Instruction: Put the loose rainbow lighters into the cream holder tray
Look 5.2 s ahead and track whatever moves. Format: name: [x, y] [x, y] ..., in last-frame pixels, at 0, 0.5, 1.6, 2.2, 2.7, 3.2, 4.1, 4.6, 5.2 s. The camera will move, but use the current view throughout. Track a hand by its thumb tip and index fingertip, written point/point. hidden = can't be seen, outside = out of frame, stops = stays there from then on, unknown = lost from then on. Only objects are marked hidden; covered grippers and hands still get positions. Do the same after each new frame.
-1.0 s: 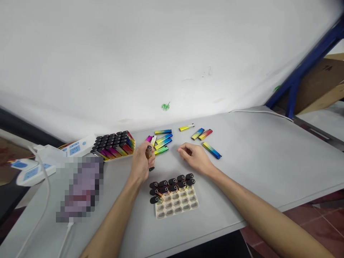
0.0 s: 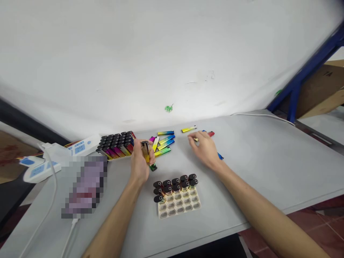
gold-silver gradient lighter: [145, 150] [146, 145] [172, 202] [169, 196] stops
yellow-silver gradient lighter: [189, 129] [185, 131] [194, 161] [195, 164] [188, 156] [170, 156] [139, 156] [141, 156] [138, 154]
blue-yellow gradient lighter: [220, 156] [220, 156] [220, 156] [220, 156] [220, 156] [220, 156] [220, 156] [220, 156] [212, 151]
green-yellow gradient lighter: [163, 152] [163, 152] [163, 152] [163, 152] [163, 152] [163, 152] [167, 155] [169, 157] [177, 155]
gold-silver gradient lighter: [156, 143] [156, 143] [156, 143] [156, 143] [156, 143] [156, 143] [156, 143] [162, 150] [167, 147]
magenta-yellow gradient lighter: [152, 140] [152, 140] [152, 140] [152, 140] [152, 140] [152, 140] [152, 140] [159, 147] [164, 144]
left hand: [139, 138]/[151, 144] [148, 141]/[152, 141] [171, 205]/[176, 202] [169, 204]/[170, 201] [186, 162]/[188, 156] unknown
right hand: [190, 139]/[188, 138] [192, 131]/[191, 131] [197, 152]/[196, 154] [197, 156]/[196, 159] [199, 161]/[191, 152] [200, 155]/[196, 149] [156, 148]/[154, 139] [163, 152]/[161, 139] [212, 151]/[218, 144]

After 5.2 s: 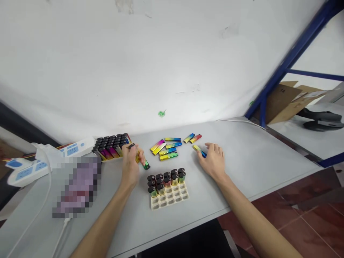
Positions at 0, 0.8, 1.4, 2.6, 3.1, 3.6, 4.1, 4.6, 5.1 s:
yellow-silver gradient lighter: [134, 152] [172, 189] [169, 186] stops
blue-yellow gradient lighter: [199, 150] [198, 151] [197, 152] [140, 154] [134, 152] [135, 154] [136, 150] [177, 176] [177, 182]
blue-yellow gradient lighter: [174, 145] [174, 145] [174, 145] [174, 143] [176, 142] [177, 143] [178, 143] [193, 147] [193, 149]
left hand: [134, 145]/[138, 147] [168, 192]/[176, 185] [166, 189]/[172, 180] [138, 144]/[146, 153] [134, 145]/[139, 148] [136, 146]/[139, 148] [134, 142]/[139, 142] [179, 178]/[184, 168] [178, 184]/[182, 179]
right hand: [200, 151]/[205, 145] [205, 157]/[205, 155] [204, 158]/[204, 155] [182, 146]/[180, 142] [182, 147]/[181, 144] [182, 147]/[181, 143] [183, 148]/[184, 144] [188, 138]/[191, 140] [187, 139]/[188, 141]

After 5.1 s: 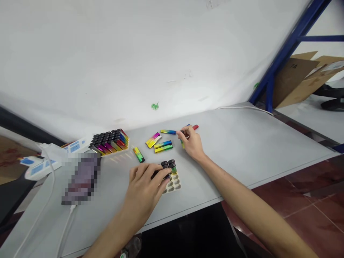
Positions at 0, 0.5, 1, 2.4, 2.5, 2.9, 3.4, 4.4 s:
blue-yellow gradient lighter: [184, 141] [185, 139] [186, 137] [182, 164] [181, 167] [175, 171] stops
green-yellow gradient lighter: [164, 148] [164, 148] [164, 148] [163, 150] [161, 152] [158, 155] [156, 150] [186, 139]
left hand: [166, 176]/[170, 171] [163, 176]/[169, 169] [163, 178]/[171, 169] [153, 156]/[156, 152] [153, 155]/[153, 155] [157, 160]/[154, 155] [153, 154]/[152, 151] [139, 149]/[140, 149]

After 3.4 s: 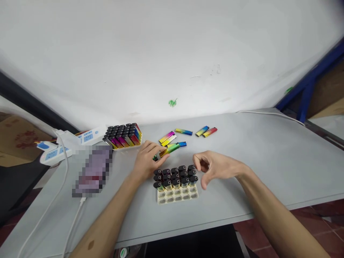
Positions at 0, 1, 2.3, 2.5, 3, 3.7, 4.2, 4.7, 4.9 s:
green-yellow gradient lighter: [170, 149] [205, 142] [209, 143] [201, 143] [179, 191] [159, 193] stops
green-yellow gradient lighter: hidden [152, 154] [156, 153] [157, 154] [158, 152] [161, 152] [166, 153] [201, 135] [197, 140]
blue-yellow gradient lighter: [179, 145] [179, 145] [179, 145] [179, 145] [179, 145] [179, 145] [179, 145] [179, 145] [169, 152]
left hand: [167, 154]/[166, 151] [153, 146]/[153, 146] [155, 156]/[156, 154] [156, 156]/[157, 154] [158, 154]/[162, 148] [161, 155]/[164, 149] [167, 156]/[165, 149] [168, 155]/[172, 146] [168, 155]/[164, 153]
right hand: [198, 185]/[203, 170] [206, 129]/[198, 137] [207, 131]/[207, 147] [202, 133]/[196, 142] [176, 204]/[174, 187] [158, 200]/[160, 195] [166, 153]/[166, 150] [200, 125]/[194, 133] [194, 131]/[193, 136]

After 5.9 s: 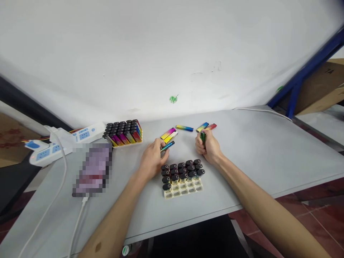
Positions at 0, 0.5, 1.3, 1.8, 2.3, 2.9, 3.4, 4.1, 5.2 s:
green-yellow gradient lighter: [203, 139] [209, 143] [178, 186] [174, 184] stops
blue-yellow gradient lighter: [168, 146] [164, 146] [164, 144] [168, 143] [178, 144] [197, 133] [201, 136] [202, 135] [185, 184]
gold-silver gradient lighter: [171, 136] [171, 136] [171, 136] [171, 136] [171, 136] [163, 143] [163, 147] [164, 149] [165, 149]
left hand: [167, 150]/[164, 147] [164, 150]/[168, 146] [163, 148]/[166, 143] [169, 147]/[171, 141] [176, 149]/[175, 143] [164, 146]/[160, 146] [161, 150]/[166, 142] [165, 149]/[168, 147] [168, 150]/[171, 144]
right hand: [201, 127]/[202, 142] [205, 140]/[207, 141] [182, 194]/[178, 188] [185, 158]/[182, 156] [179, 146]/[181, 143] [198, 125]/[192, 131] [201, 126]/[202, 141] [203, 124]/[199, 139] [190, 193]/[187, 186]

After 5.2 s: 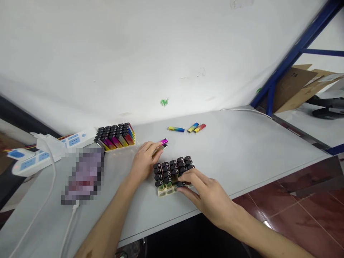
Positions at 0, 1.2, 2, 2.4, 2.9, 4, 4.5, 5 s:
gold-silver gradient lighter: [157, 150] [182, 142] [192, 134] [196, 134] [192, 135] [188, 177] stops
magenta-yellow gradient lighter: [162, 143] [162, 140] [157, 146] [158, 145] [158, 146] [161, 147] [164, 146] [180, 131]
left hand: [161, 150]/[163, 145] [158, 145]/[159, 141] [156, 149]/[156, 146] [155, 148]/[156, 146] [156, 148]/[156, 146] [161, 150]/[163, 147] [164, 149]/[165, 145] [163, 148]/[162, 142]
right hand: [182, 188]/[179, 182] [182, 129]/[183, 135] [192, 124]/[193, 139] [196, 124]/[196, 137] [195, 124]/[191, 137] [189, 182]/[189, 180] [184, 148]/[182, 148] [187, 124]/[186, 128]

